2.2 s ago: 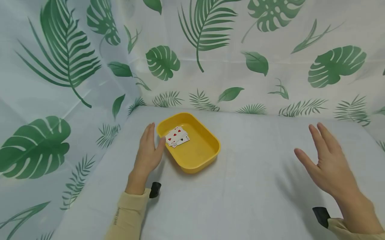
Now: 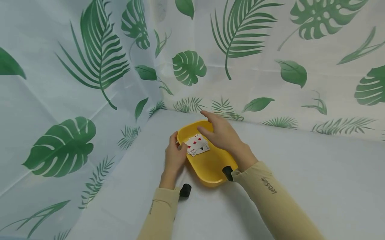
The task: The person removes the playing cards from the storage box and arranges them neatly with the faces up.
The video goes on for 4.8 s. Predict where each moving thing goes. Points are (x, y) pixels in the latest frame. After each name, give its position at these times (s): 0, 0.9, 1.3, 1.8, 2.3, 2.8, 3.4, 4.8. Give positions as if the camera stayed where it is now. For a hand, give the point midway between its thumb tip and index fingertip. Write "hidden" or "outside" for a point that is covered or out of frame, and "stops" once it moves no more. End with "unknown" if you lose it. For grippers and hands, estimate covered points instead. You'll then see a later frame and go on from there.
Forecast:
three of hearts playing card: (194, 143) (194, 143) (194, 143) (191, 144) (190, 144) (191, 143) (192, 139) (215, 119)
right hand: (206, 120) (203, 143) (201, 146) (199, 144) (198, 143) (198, 143) (198, 139) (220, 122)

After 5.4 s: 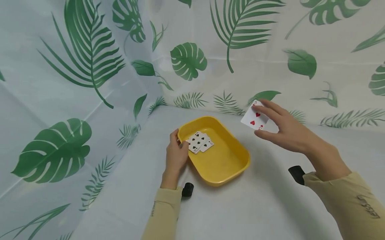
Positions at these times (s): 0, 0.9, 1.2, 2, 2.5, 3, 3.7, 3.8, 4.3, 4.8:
three of hearts playing card: (256, 116) (270, 147) (268, 150) stops
right hand: (259, 121) (273, 150) (271, 153) (273, 147) (276, 128) (260, 121) (222, 128) (218, 127) (208, 130) (203, 137)

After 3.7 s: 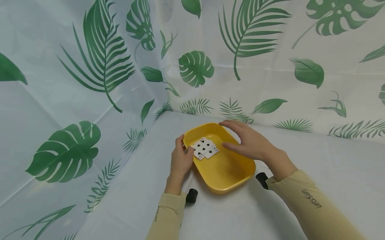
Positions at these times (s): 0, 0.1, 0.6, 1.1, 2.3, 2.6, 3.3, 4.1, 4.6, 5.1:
six of spades playing card: (202, 148) (202, 148) (202, 148) (202, 148) (199, 148) (199, 148) (200, 146) (210, 136) (233, 129) (270, 133)
right hand: (228, 134) (224, 134) (213, 136) (209, 143) (204, 151) (205, 151) (205, 148) (216, 139) (239, 133) (275, 138)

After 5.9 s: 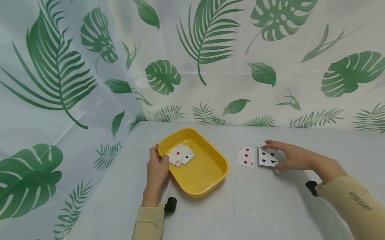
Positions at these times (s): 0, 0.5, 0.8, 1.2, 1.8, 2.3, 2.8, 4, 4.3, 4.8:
six of spades playing card: (268, 155) (275, 161) stops
right hand: (273, 158) (279, 163) (279, 163) (281, 156) (276, 138) (253, 127) (222, 120) (183, 144) (184, 154) (182, 158)

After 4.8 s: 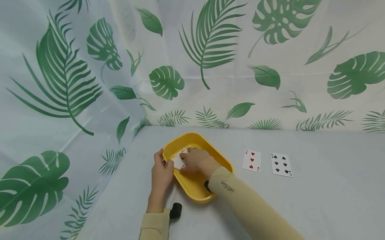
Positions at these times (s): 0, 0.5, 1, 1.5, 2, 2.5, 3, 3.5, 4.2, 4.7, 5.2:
ace of hearts playing card: (179, 160) (178, 160) (178, 160) (180, 154) (187, 145) (206, 141) (226, 136) (256, 139) (286, 155) (305, 167) (310, 170)
right hand: (186, 163) (187, 163) (187, 163) (187, 156) (193, 148) (211, 143) (233, 137) (261, 141) (289, 156) (308, 167) (315, 170)

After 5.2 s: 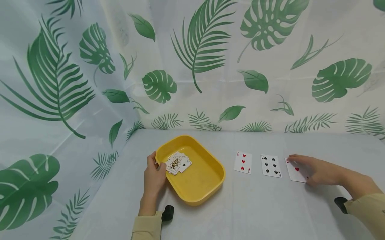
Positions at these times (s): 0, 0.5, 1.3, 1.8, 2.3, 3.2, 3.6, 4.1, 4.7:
right hand: (302, 170) (302, 161) (260, 142) (223, 136) (191, 141) (184, 162) (181, 165) stops

